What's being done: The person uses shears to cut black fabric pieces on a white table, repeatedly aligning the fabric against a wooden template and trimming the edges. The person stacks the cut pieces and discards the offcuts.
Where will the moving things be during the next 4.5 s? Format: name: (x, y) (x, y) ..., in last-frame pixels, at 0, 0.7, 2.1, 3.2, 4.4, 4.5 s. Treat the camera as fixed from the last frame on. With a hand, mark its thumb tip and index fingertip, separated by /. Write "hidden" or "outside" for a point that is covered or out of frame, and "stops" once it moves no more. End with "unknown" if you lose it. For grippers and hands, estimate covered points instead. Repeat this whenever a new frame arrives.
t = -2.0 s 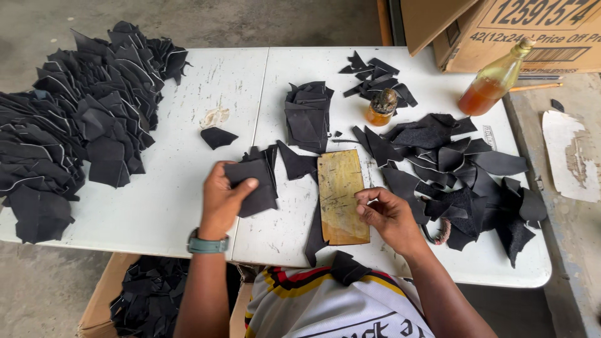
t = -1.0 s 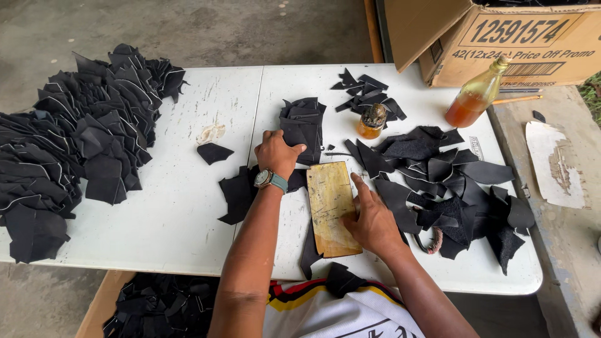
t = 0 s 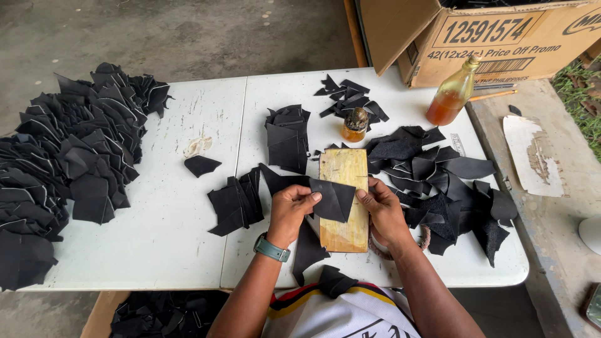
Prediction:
yellow wooden template: (344, 200) (341, 199) (241, 178) (276, 192) stops
tapered black fabric panel: (332, 200) (331, 193) (233, 182) (268, 189) stops
angular black fabric scrap: (335, 281) (335, 281) (359, 224) (357, 233) stops
small pointed black fabric scrap: hidden hidden (323, 193) hidden (337, 189) (336, 172)
left hand: (319, 194)/(315, 194) (318, 190)/(315, 191) (232, 180)/(232, 173) (268, 187)/(270, 179) stops
right hand: (360, 191)/(356, 182) (357, 195)/(352, 179) (372, 217)/(351, 197) (335, 197)/(314, 176) (324, 202)/(329, 193) (333, 191)/(332, 186)

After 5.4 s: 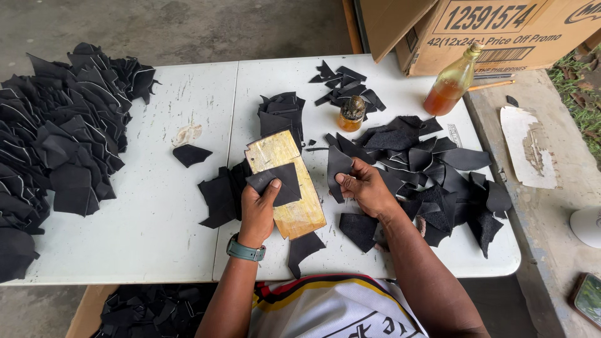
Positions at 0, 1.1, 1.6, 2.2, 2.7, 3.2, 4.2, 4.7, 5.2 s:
yellow wooden template: (285, 185) (256, 185) (264, 182) (305, 195) (311, 199) (311, 200) (319, 208) stops
tapered black fabric panel: (276, 184) (249, 185) (256, 183) (295, 193) (302, 196) (302, 197) (311, 206) stops
long triangular black fabric scrap: (303, 251) (303, 251) (301, 249) (335, 193) (335, 202) (336, 200) (345, 210) (341, 208) (341, 207)
left hand: (278, 182)/(280, 174) (254, 180)/(257, 175) (258, 179)/(260, 172) (297, 188)/(301, 184) (303, 192)/(306, 185) (303, 192)/(307, 186) (301, 194)/(312, 189) (313, 204)/(311, 189) (310, 204)/(310, 189)
right hand: (338, 176)/(336, 170) (421, 169)/(422, 160) (301, 252)/(313, 225) (350, 198)/(348, 185) (345, 206)/(343, 183) (348, 202)/(345, 183) (354, 206)/(344, 199) (352, 209)/(350, 195) (354, 206)/(353, 193)

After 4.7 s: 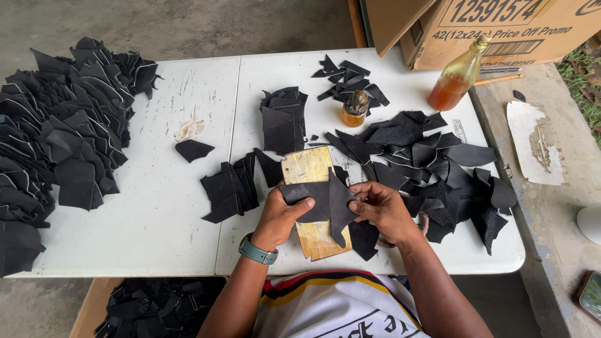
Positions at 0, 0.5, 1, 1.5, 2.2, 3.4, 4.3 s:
tapered black fabric panel: (309, 201) (306, 201) (306, 201) (306, 202) (308, 203) (312, 198) (328, 230)
long triangular black fabric scrap: (340, 205) (340, 203) (339, 204) (341, 202) (340, 204) (342, 197) (343, 229)
left hand: (312, 201)/(311, 185) (310, 200)/(309, 186) (310, 202)/(310, 186) (311, 202)/(310, 187) (312, 202)/(311, 186) (319, 211)/(304, 181) (333, 225)/(339, 206)
right hand: (352, 206)/(350, 192) (354, 202)/(353, 189) (355, 200)/(351, 186) (361, 189)/(351, 181) (349, 204)/(346, 189) (350, 195)/(349, 182) (345, 226)/(338, 210)

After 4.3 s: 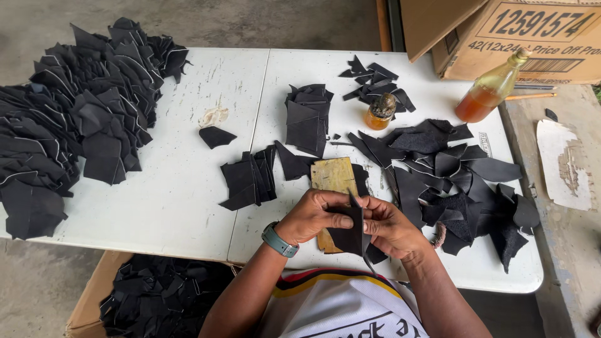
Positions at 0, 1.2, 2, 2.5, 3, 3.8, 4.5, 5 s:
yellow wooden template: (338, 203) (339, 209) (360, 195) (359, 196) (362, 195) (327, 187) (335, 186) (322, 180)
four-sided black fabric panel: (304, 127) (307, 130) (352, 191) (352, 195) (355, 193) (321, 189) (330, 190) (317, 183)
left hand: (350, 223)/(358, 205) (305, 136)/(286, 122) (336, 187)/(332, 195) (336, 189)/(329, 198) (343, 193)/(337, 190) (326, 191)/(326, 180) (335, 190)/(333, 180) (321, 185)/(320, 172)
right hand: (362, 226)/(357, 209) (348, 213)/(364, 176) (382, 192)/(376, 182) (379, 197)/(375, 183) (376, 197)/(376, 184) (453, 218)/(468, 198) (444, 202)/(443, 189) (363, 176)/(373, 154)

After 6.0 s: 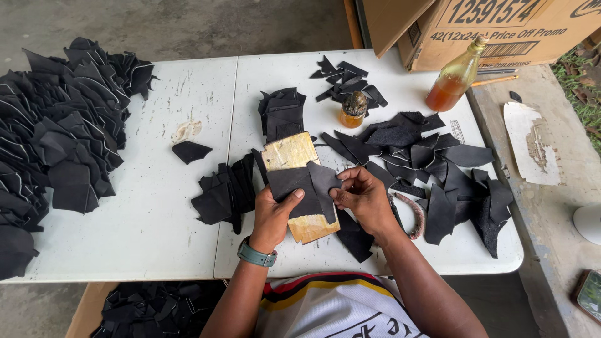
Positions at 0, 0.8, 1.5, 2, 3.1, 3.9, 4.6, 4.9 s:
yellow wooden template: (300, 188) (291, 182) (309, 194) (305, 192) (311, 197) stops
small pointed black fabric scrap: (323, 188) (321, 214) (327, 198) (325, 195) (326, 199) (330, 196) stops
four-sided black fabric panel: (294, 192) (289, 184) (303, 195) (297, 194) (306, 198) stops
left hand: (301, 192)/(300, 182) (284, 179)/(288, 169) (303, 191)/(305, 180) (298, 190)/(300, 178) (310, 196)/(307, 180) (306, 194)/(304, 178) (310, 192)/(292, 163) (311, 193)/(297, 166)
right hand: (332, 193)/(338, 180) (345, 212)/(333, 193) (341, 191)/(339, 180) (333, 195)/(338, 177) (336, 197)/(336, 177) (334, 199)/(333, 190) stops

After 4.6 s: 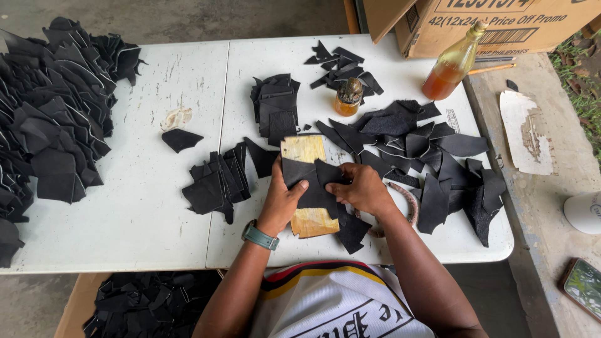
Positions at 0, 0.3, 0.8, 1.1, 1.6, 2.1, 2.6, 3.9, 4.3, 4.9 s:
yellow wooden template: (309, 186) (307, 184) (306, 189) (306, 189) (306, 189) (306, 189) (306, 197) (360, 179) (377, 172) (357, 174)
small pointed black fabric scrap: (329, 183) (329, 183) (326, 184) (339, 192) (321, 205) hidden hidden hidden hidden hidden
four-sided black fabric panel: (304, 183) (302, 185) (305, 187) (296, 195) (303, 201) (222, 196) (199, 210) stops
wedge-shaped black fabric scrap: (261, 158) (261, 158) (261, 158) (261, 158) (261, 158) (261, 158) (261, 158) (305, 190) (328, 226) (328, 226)
small black fabric panel: (283, 127) (283, 127) (283, 127) (283, 127) (283, 127) (283, 127) (283, 127) (283, 127) (295, 134) (350, 162)
left hand: (306, 181)/(288, 152) (308, 182)/(293, 155) (305, 177)/(298, 171) (299, 184)/(301, 175) (312, 195)/(309, 189) (225, 186)/(215, 179) (207, 201)/(173, 185) (300, 159)/(292, 152) (293, 141)/(278, 128) (323, 157)/(325, 182)
right hand: (327, 189)/(334, 180) (328, 189)/(333, 177) (325, 188)/(334, 185) (344, 197)/(335, 191) (322, 203)/(314, 183) (334, 190)/(326, 176) (318, 190)/(330, 161) (379, 176)/(376, 160) (397, 171)/(395, 156) (377, 172)/(377, 156)

